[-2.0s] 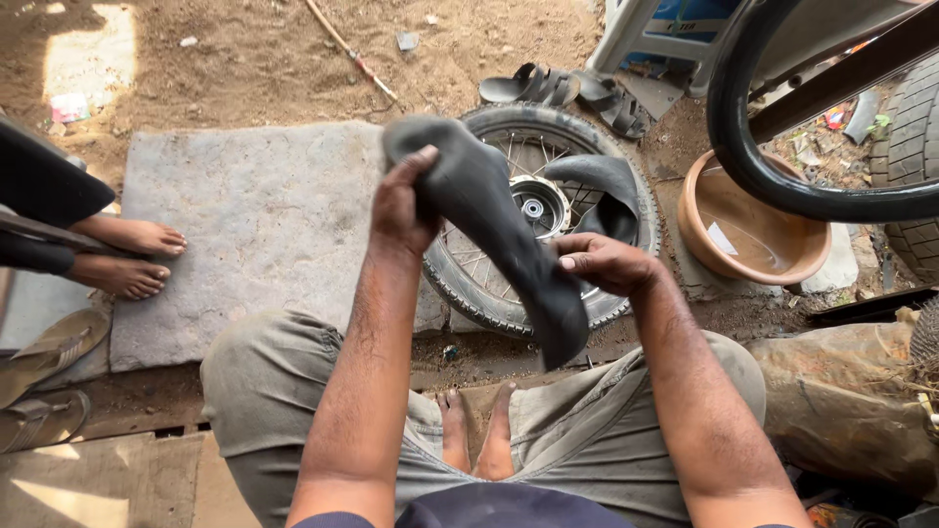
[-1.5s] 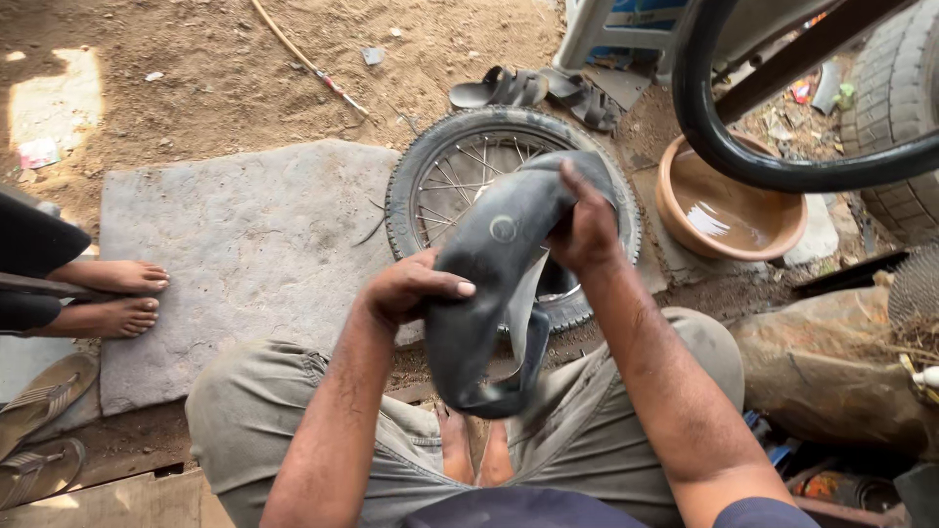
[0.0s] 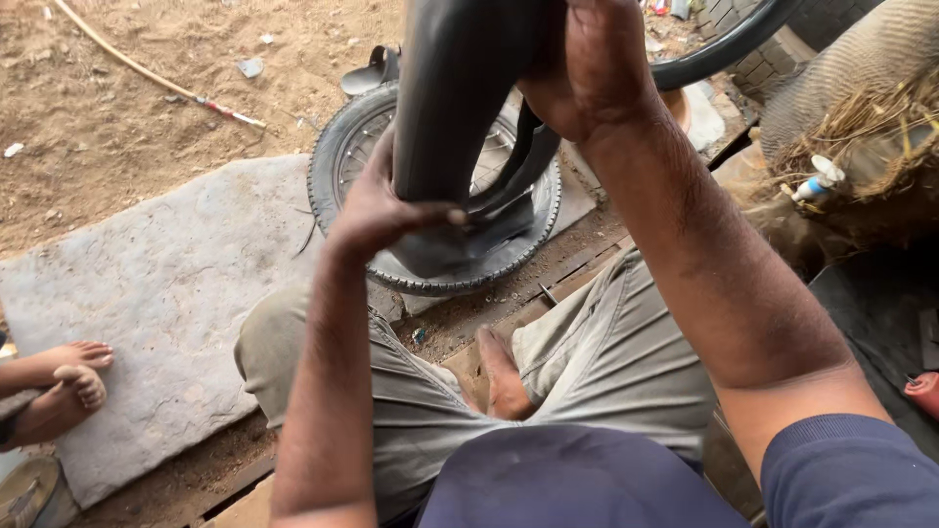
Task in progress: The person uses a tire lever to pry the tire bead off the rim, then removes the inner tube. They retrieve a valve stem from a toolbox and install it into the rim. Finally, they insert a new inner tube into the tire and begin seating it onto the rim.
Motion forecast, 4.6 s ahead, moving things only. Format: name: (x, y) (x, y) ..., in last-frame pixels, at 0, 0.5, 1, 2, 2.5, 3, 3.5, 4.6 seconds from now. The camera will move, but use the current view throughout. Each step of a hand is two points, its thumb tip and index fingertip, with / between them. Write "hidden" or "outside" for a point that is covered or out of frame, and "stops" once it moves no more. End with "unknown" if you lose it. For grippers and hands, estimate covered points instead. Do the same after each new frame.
flat cut-open rubber tube: (462, 95) (407, 64) (347, 18) outside (277, 209) (428, 185) (426, 187) (430, 170)
left hand: (457, 216)/(415, 118) (470, 174)/(353, 110) (241, 76)/(217, 63) outside (262, 52)/(211, 11) (347, 219)/(277, 212) (354, 251)/(332, 267) (361, 177)/(331, 183)

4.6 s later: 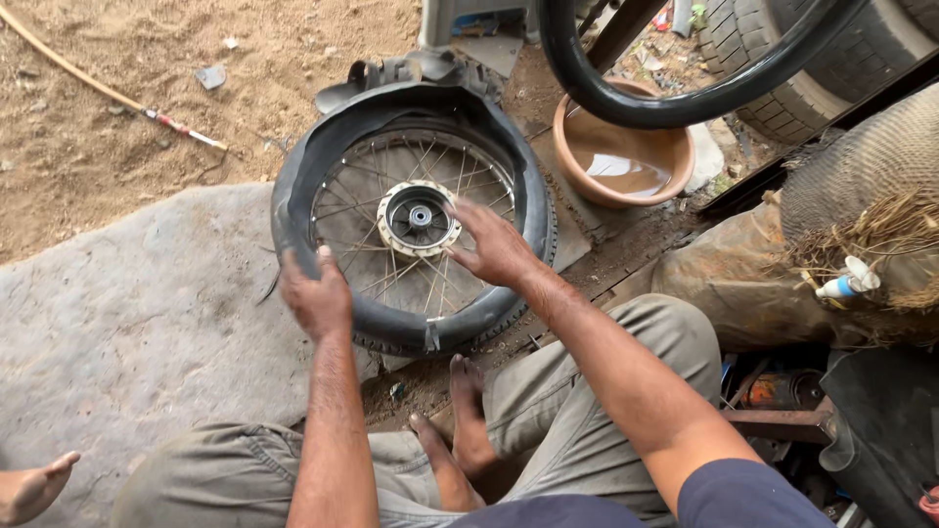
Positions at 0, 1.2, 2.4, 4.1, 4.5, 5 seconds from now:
inflated black inner tube: (675, 100) (638, 93) (467, 73) (639, 330) stops
small hinged tin toolbox: hidden hidden hidden (674, 483) (717, 487) (706, 500)
left hand: (329, 248)/(293, 252) (283, 309)/(263, 306) (189, 216)/(226, 231) (515, 279)/(507, 224) (703, 441)/(709, 431) (648, 435)/(639, 412)
right hand: (453, 254)/(452, 210) (544, 88)/(587, 37) (469, 236)/(465, 200) (638, 510)/(676, 455) (765, 513)/(782, 498) outside

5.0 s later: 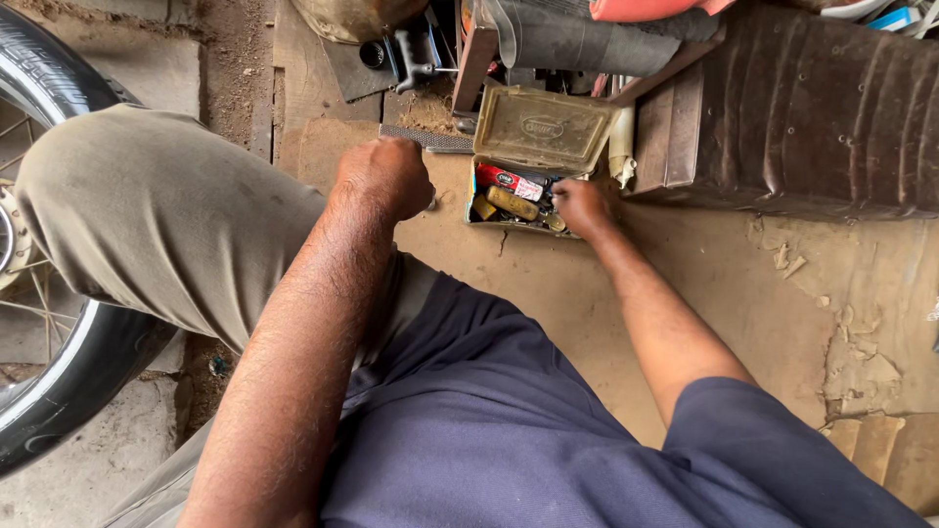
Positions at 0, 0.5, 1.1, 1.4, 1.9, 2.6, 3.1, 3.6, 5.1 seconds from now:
inflated black inner tube: (66, 249) (66, 249) (66, 249) (66, 249) (66, 249) (66, 249) (66, 249) (66, 249) outside
small hinged tin toolbox: (536, 169) (536, 169) (536, 169) (536, 169) (536, 169) (536, 169) (509, 168) (521, 171) hidden
red and white glue tube: (509, 182) (509, 194) (521, 151) (521, 151) (521, 151) (521, 151) (521, 151) (521, 151) hidden
wooden-handled tool: (514, 204) (514, 204) (511, 201) (520, 187) (525, 182) (498, 184) (498, 184) (498, 184) hidden
left hand: (423, 189)/(402, 173) (421, 185)/(408, 174) (420, 185)/(409, 171) (418, 184)/(410, 170) (421, 186)/(408, 171) (430, 193)/(407, 174) (400, 146)/(407, 133) outside (101, 233)/(109, 237)
right hand: (556, 198)/(555, 189) (527, 215)/(533, 191) (522, 215)/(529, 197) (529, 211)/(530, 185) (541, 202)/(538, 176) (535, 261)/(530, 239) (501, 223)/(507, 222) (518, 218)/(531, 206) outside

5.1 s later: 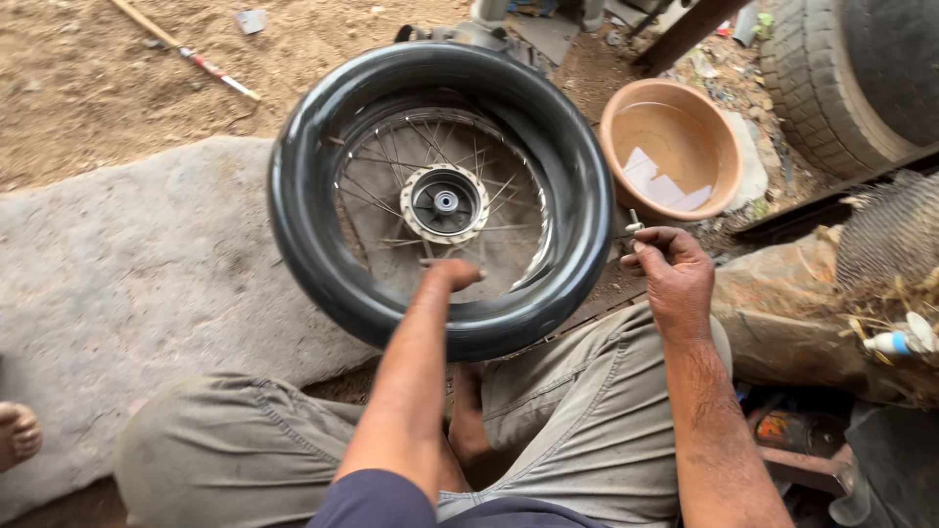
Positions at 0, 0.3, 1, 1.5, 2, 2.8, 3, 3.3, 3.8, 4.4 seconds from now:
small metal valve tool: (635, 227) (600, 234) (465, 263) (477, 282) (467, 286) (461, 290) stops
left hand: (486, 274)/(472, 271) (523, 253)/(519, 259) (483, 327)/(440, 297) (507, 327)/(460, 276) (492, 332)/(449, 273) (483, 335)/(455, 293) (485, 336)/(450, 299) (485, 337)/(448, 297) (483, 335)/(446, 292) (483, 335)/(425, 275)
right hand: (640, 244)/(639, 234) (609, 243)/(603, 230) (463, 253)/(464, 251) (473, 269)/(473, 266) (465, 272)/(464, 272) (460, 275)/(459, 273) (454, 276)/(460, 277) (453, 281)/(461, 279) (450, 284)/(460, 281) (447, 284)/(459, 273)

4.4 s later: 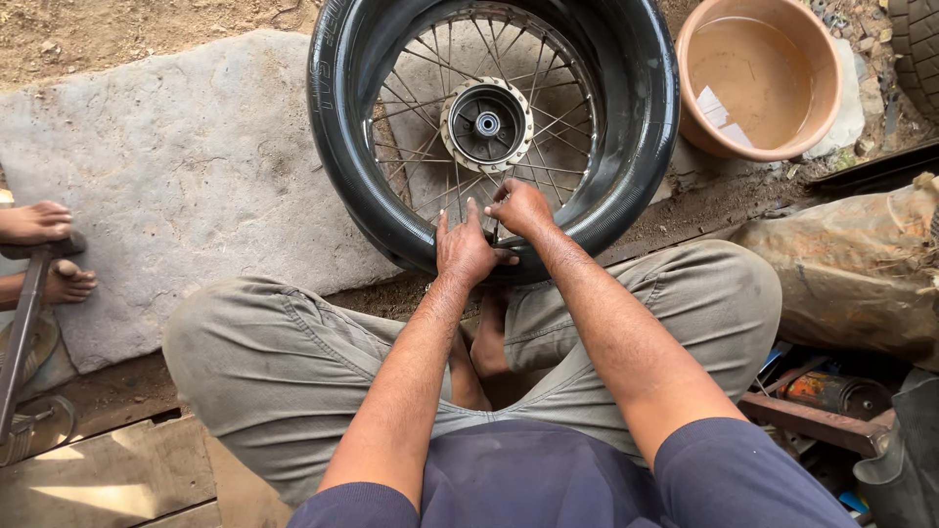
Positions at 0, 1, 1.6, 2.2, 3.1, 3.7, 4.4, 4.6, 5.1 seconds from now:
left hand: (518, 262)/(467, 197) (521, 260)/(471, 196) (519, 260)/(472, 196) (518, 260)/(472, 199) (513, 250)/(478, 205) (490, 225)/(483, 229) stops

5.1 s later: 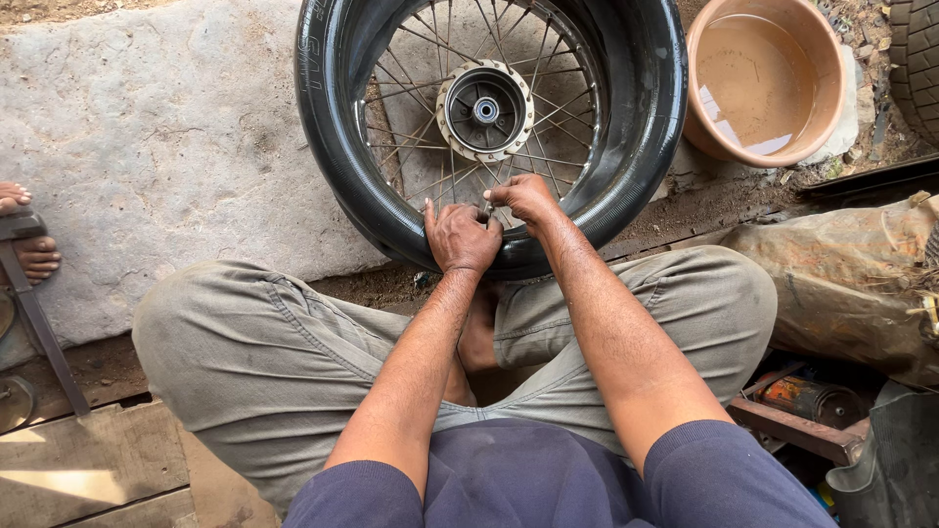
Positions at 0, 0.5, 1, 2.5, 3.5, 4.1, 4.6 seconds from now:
inflated black inner tube: (490, 110) (490, 108) (496, 99) (494, 109) (495, 107) (495, 108) (510, 90)
left hand: (493, 220)/(486, 225) (492, 219)/(485, 223) (491, 222)/(482, 224) (495, 221)/(487, 229) (497, 223)/(489, 228) (490, 210)/(480, 215) (437, 158)/(442, 162)

